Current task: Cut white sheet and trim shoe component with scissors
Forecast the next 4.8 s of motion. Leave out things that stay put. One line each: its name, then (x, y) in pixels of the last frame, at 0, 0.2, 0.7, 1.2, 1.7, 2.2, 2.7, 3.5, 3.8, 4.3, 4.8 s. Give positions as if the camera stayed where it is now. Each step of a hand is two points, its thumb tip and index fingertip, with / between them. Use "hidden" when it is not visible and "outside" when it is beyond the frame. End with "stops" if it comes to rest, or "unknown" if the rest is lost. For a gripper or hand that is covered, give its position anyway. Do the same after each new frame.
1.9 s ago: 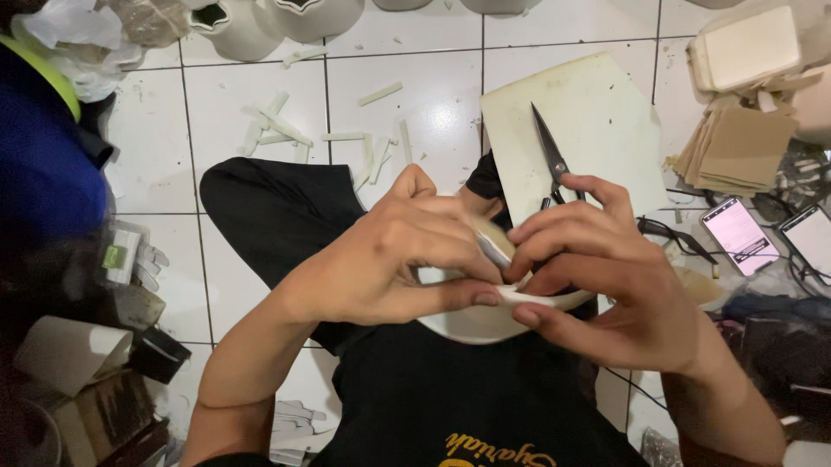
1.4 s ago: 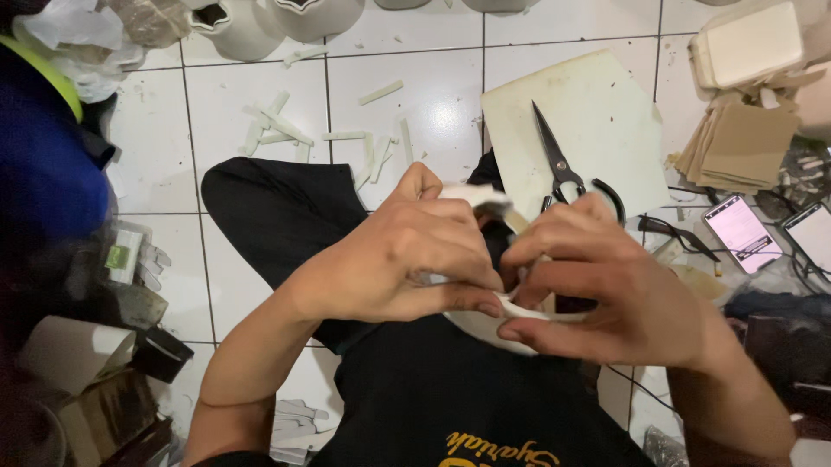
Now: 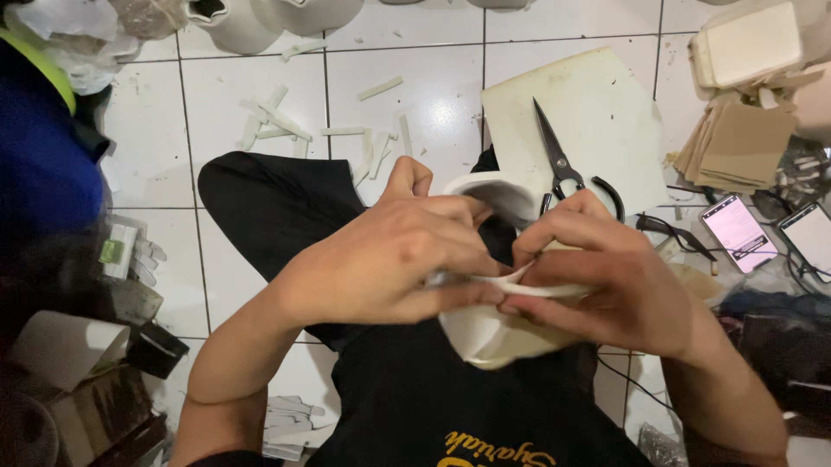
white shoe upper with tan lining: (504, 279) (506, 272) (499, 254) (497, 238) (467, 204) (473, 191) (474, 192) (310, 161) (445, 236) (524, 214) (456, 177)
black scissors: (562, 166) (562, 166) (562, 166) (562, 166) (582, 171) (537, 236) (528, 233) (561, 188) (612, 225) stops
left hand: (497, 306)/(492, 294) (490, 291)/(494, 286) (502, 294)/(503, 282) (465, 243)/(468, 227) (446, 214)/(449, 204) (451, 196)/(454, 189) (454, 193)/(457, 185) (305, 154)/(288, 164) (456, 269)/(446, 201) (442, 272)/(443, 111) (453, 222)/(442, 143)
right hand: (507, 317)/(523, 303) (523, 312)/(517, 294) (517, 301)/(519, 287) (608, 206)/(625, 199) (590, 230)/(599, 211) (518, 295)/(544, 239) (515, 299)/(541, 243) (557, 233)/(585, 213) (454, 268)/(457, 201) (629, 129)/(575, 142) (596, 137)/(566, 102)

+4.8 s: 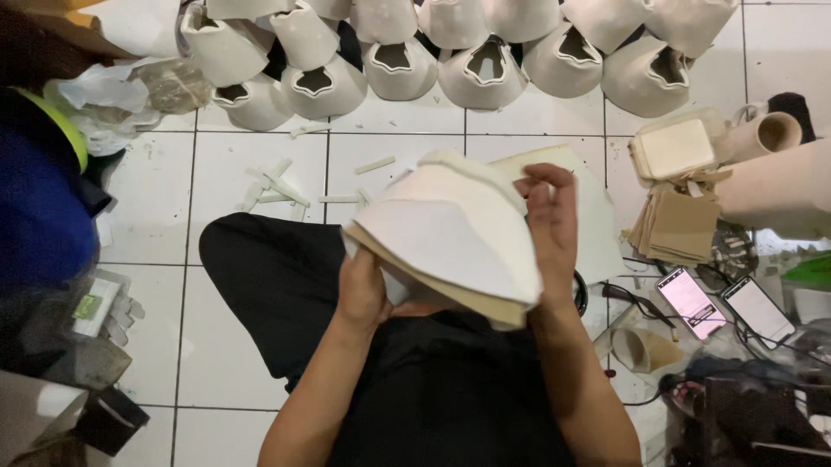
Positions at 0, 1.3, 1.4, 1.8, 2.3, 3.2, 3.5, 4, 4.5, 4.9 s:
white shoe upper with tan lining: (448, 240) (458, 269) (433, 255) (452, 163) hidden hidden hidden hidden hidden hidden
black scissors: (579, 293) (579, 293) (579, 293) (579, 293) (579, 293) (586, 282) (618, 282) (587, 173) (578, 176) (580, 171)
large off-white sheet: (571, 214) (571, 214) (571, 214) (571, 214) (571, 214) (524, 206) (275, 152) (187, 353) (177, 332) (177, 332)
thin white strip: (374, 165) (374, 165) (374, 165) (374, 165) (374, 165) (374, 165) (374, 165) (374, 165) (374, 165) (326, 185)
left hand: (446, 278)/(437, 213) (389, 262)/(412, 239) (375, 230)/(397, 215) (456, 127)/(445, 112) unknown
right hand: (558, 213)/(534, 186) (582, 228)/(519, 216) (573, 226)/(498, 214) (463, 181)/(457, 148) (564, 238)/(552, 235) (572, 279)/(588, 284) (595, 282)/(607, 295) (589, 188)/(604, 189) (604, 188)/(602, 196) (598, 199)/(600, 190)

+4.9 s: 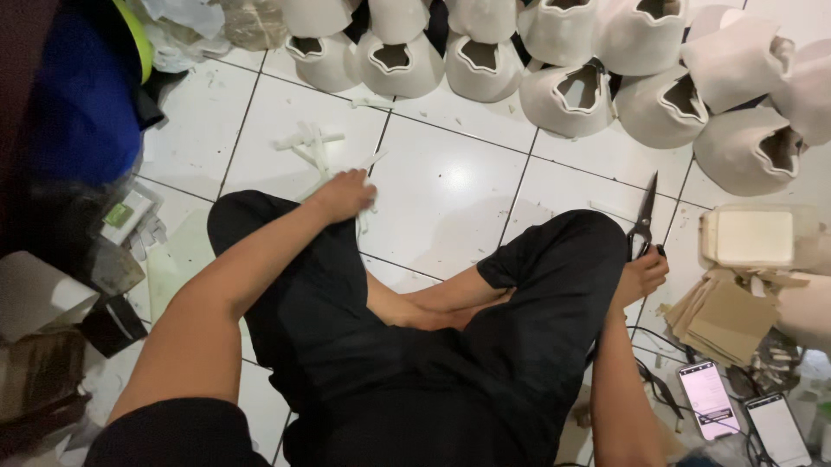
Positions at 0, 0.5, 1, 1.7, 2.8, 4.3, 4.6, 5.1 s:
bunch of white offcut strips: (309, 147) (274, 163) (291, 134) (291, 134) (291, 134) (197, 153) (229, 169) (220, 150)
left hand: (380, 208)/(375, 200) (316, 146)/(305, 149) (367, 131)/(364, 134) (513, 125)/(519, 113) (482, 140)/(481, 136) (248, 153)/(222, 134) (430, 215)/(444, 184) (235, 159)/(233, 161)
right hand: (649, 264)/(655, 255) (653, 262)/(655, 257) (654, 264)/(656, 257) (661, 260)/(661, 256) (574, 181)/(577, 179) (440, 280)/(433, 268) (466, 274)/(459, 269) (480, 303)/(474, 293)

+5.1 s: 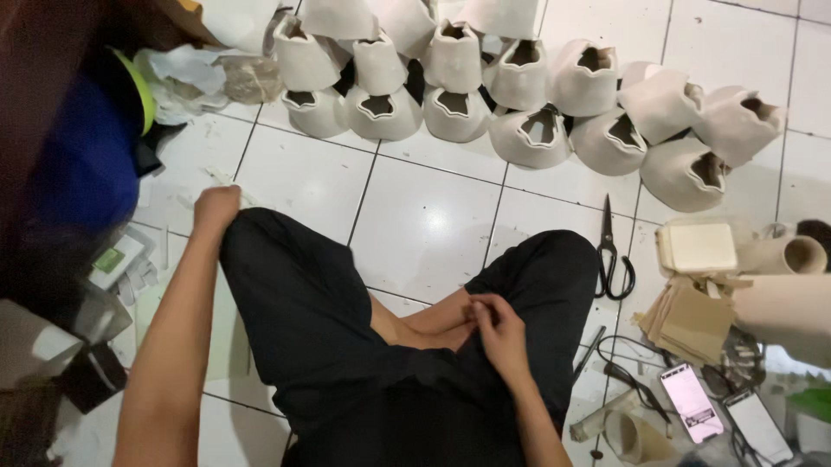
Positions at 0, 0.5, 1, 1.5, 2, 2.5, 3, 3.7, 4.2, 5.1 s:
white shoe upper with tan lining: (500, 16) (500, 16) (500, 16) (500, 16) (500, 16) (500, 16) (500, 16) (500, 16) (510, 13) (491, 239)
bunch of white offcut strips: (223, 185) (211, 225) (211, 225) (211, 225) (211, 225) (198, 198) (188, 241) stops
left hand: (238, 194)/(235, 196) (371, 323)/(382, 298) (448, 228)/(447, 231) (500, 236)/(503, 238) (370, 182)/(378, 171) (267, 214)/(255, 193) (306, 236)/(288, 215) (408, 38)/(412, 35) outside (549, 188)/(570, 150)
right hand: (477, 309)/(470, 302) (452, 464)/(440, 438) outside (361, 437)/(379, 398) (501, 306)/(500, 298) (480, 291)/(484, 288) (479, 286)/(484, 284) (485, 255)/(487, 260) (487, 247)/(489, 257) (513, 260)/(532, 212)

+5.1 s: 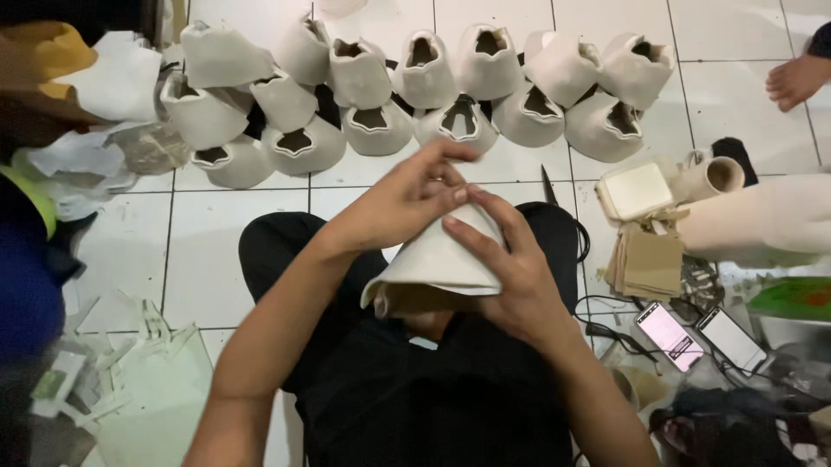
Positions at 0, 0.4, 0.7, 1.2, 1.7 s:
white shoe upper with tan lining: (435, 257) (460, 277) (416, 267) (407, 279) (448, 275)
left hand: (465, 205)/(475, 160) (427, 290)/(458, 266) (426, 308)/(453, 283) (448, 327)/(455, 310) (408, 312)/(421, 296)
right hand: (454, 282)/(456, 232) (471, 310)/(486, 269) (423, 361)/(444, 316) (451, 325)/(445, 333) (537, 259)/(520, 268)

